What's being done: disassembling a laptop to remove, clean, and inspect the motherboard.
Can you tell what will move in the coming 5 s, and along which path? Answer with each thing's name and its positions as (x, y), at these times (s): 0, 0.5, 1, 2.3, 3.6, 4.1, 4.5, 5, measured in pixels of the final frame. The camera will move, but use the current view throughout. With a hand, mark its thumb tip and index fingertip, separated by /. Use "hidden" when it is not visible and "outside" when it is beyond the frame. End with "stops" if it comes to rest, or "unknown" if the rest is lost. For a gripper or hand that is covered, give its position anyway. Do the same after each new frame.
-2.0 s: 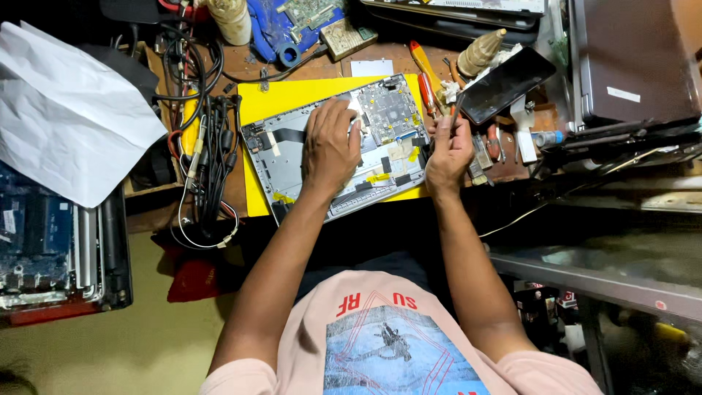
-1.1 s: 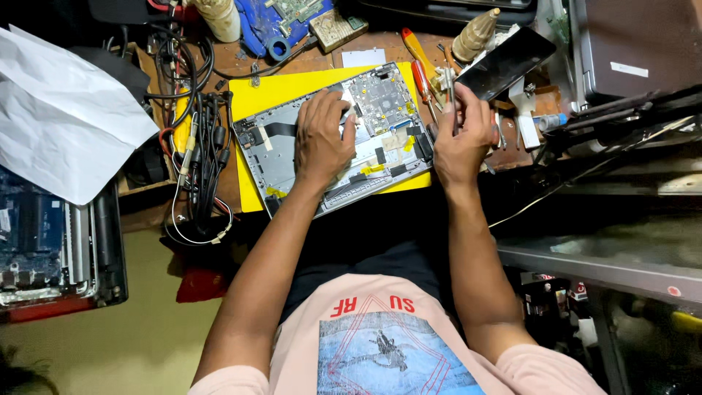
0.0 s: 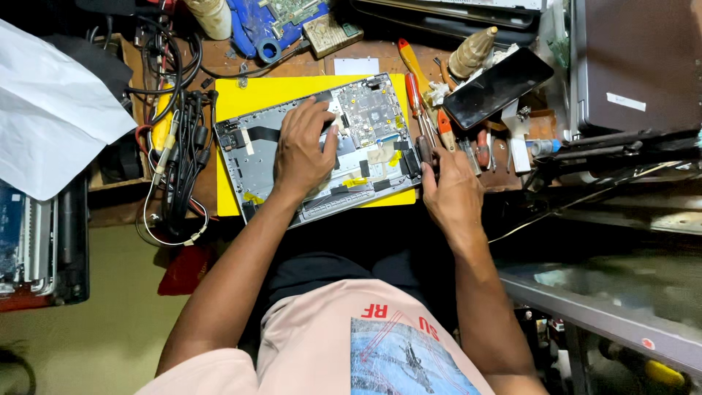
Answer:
dark brown-handled screwdriver: (424, 150) (427, 145) (423, 142) (483, 132) (426, 115) (416, 109) (411, 110) (407, 111)
right hand: (425, 166)/(436, 151) (425, 161)/(439, 149) (424, 155)/(436, 148) (460, 134)/(475, 122) (411, 119)/(424, 96) (420, 116)/(420, 91) (427, 112)/(413, 85) (417, 99)/(411, 87)

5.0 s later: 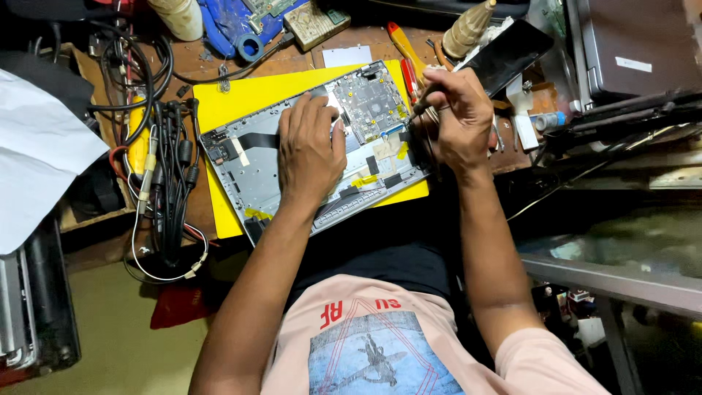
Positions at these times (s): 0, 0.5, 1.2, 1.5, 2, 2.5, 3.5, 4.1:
dark brown-handled screwdriver: (423, 102) (425, 104) (424, 96) (428, 96) (424, 96) (449, 91) (393, 132) (454, 131)
left hand: (338, 125)/(336, 114) (338, 125)/(335, 114) (337, 124)/(335, 115) (338, 124)/(335, 112) (337, 124)/(335, 113) (348, 128)/(343, 113) (364, 136)/(360, 135) (366, 140)/(355, 136)
right hand: (433, 88)/(427, 75) (433, 104)/(432, 80) (439, 99)/(431, 64) (438, 99)/(427, 67) (436, 90)/(426, 63) (447, 93)/(472, 59) (360, 131)/(369, 115) (423, 131)/(435, 119)

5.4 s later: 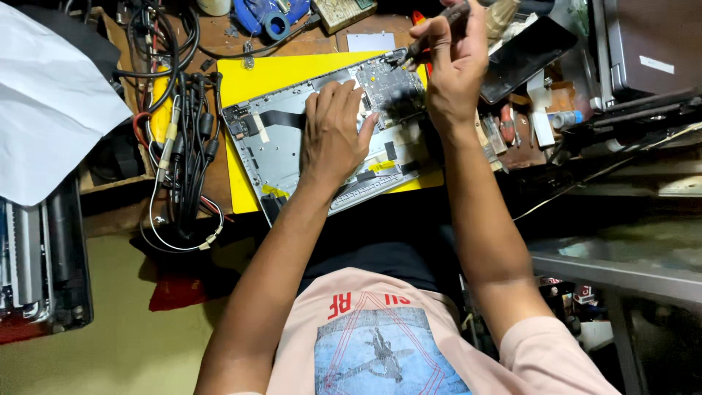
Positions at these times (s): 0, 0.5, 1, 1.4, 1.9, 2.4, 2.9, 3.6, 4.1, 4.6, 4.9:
dark brown-handled screwdriver: (430, 36) (409, 34) (397, 29) (383, 35) (384, 33) (389, 27) (388, 37) (401, 51) (391, 30) stops
right hand: (441, 18)/(440, 7) (398, 30)/(405, 22) (386, 24)/outside (399, 40)/outside (394, 25)/outside (406, 25)/outside (400, 45)/(376, 2) (384, 33)/outside (400, 24)/outside (402, 33)/outside (403, 34)/outside

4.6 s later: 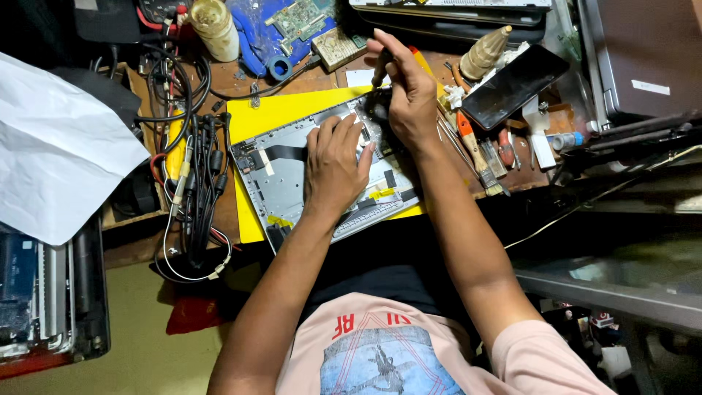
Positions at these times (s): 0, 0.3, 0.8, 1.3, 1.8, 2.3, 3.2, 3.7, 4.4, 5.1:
dark brown-handled screwdriver: (381, 68) (380, 71) (380, 74) (388, 67) (393, 82) (384, 132) (461, 155) (484, 189) (455, 122) (434, 124)
left hand: (372, 145)/(361, 124) (371, 145)/(361, 125) (370, 145)/(361, 124) (372, 142)/(361, 124) (355, 126)/(352, 125) (357, 132)/(355, 129) (370, 144)/(376, 139) (376, 146)/(379, 141) (348, 113)/(349, 104) (352, 101)/(349, 103)
right hand: (394, 72)/(382, 31) (394, 73)/(376, 40) (394, 75)/(376, 39) (382, 66)/(390, 31) (390, 79)/(409, 41) (357, 130)/(367, 104) (433, 147)/(446, 134) (460, 184)/(467, 173) (442, 121)/(442, 101) (421, 120)/(424, 104)

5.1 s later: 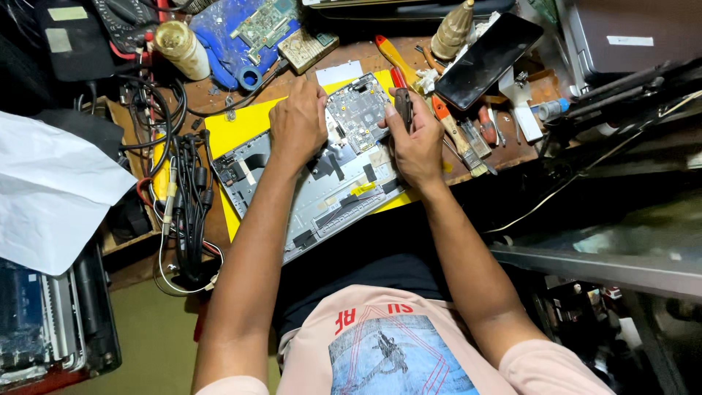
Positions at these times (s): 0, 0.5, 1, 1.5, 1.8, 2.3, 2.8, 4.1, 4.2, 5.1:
dark brown-handled screwdriver: (403, 109) (404, 109) (402, 109) (403, 108) (403, 108) (437, 102) (436, 103) (399, 94) stops
left hand: (321, 97)/(319, 100) (327, 104)/(317, 109) (325, 101)/(321, 103) (324, 96)/(318, 93) (320, 101)/(314, 103) (320, 107)/(319, 104) (362, 153)/(336, 114) (361, 148)/(333, 107) (358, 146)/(332, 108) (333, 135)/(333, 115)
right hand: (388, 107)/(390, 90) (388, 107)/(390, 91) (385, 107)/(387, 91) (387, 107)/(389, 94) (387, 106)/(389, 90) (431, 99)/(426, 85) (426, 100)/(425, 87) (411, 102)/(413, 77) (416, 106)/(416, 85) (429, 148)/(434, 145)

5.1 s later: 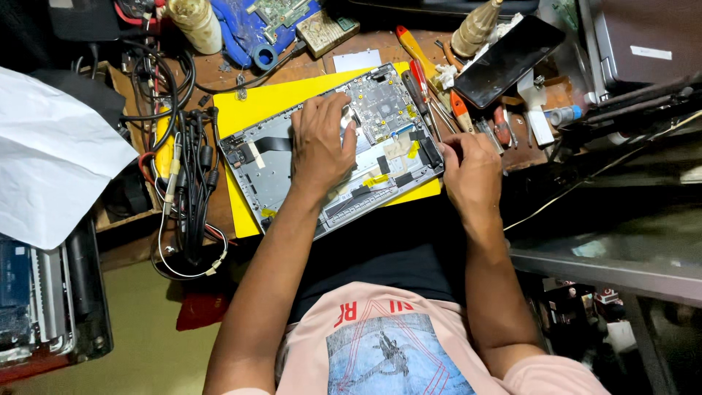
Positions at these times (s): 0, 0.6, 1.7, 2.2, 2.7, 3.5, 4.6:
red-handled screwdriver: (419, 78) (419, 78) (511, 30) (500, 23) (507, 22) (450, 2) (457, 6)
right hand: (442, 145)/(447, 141) (450, 133)/(458, 138) (567, 3)/(511, 22) outside/(495, 18) outside/(498, 21) outside outside

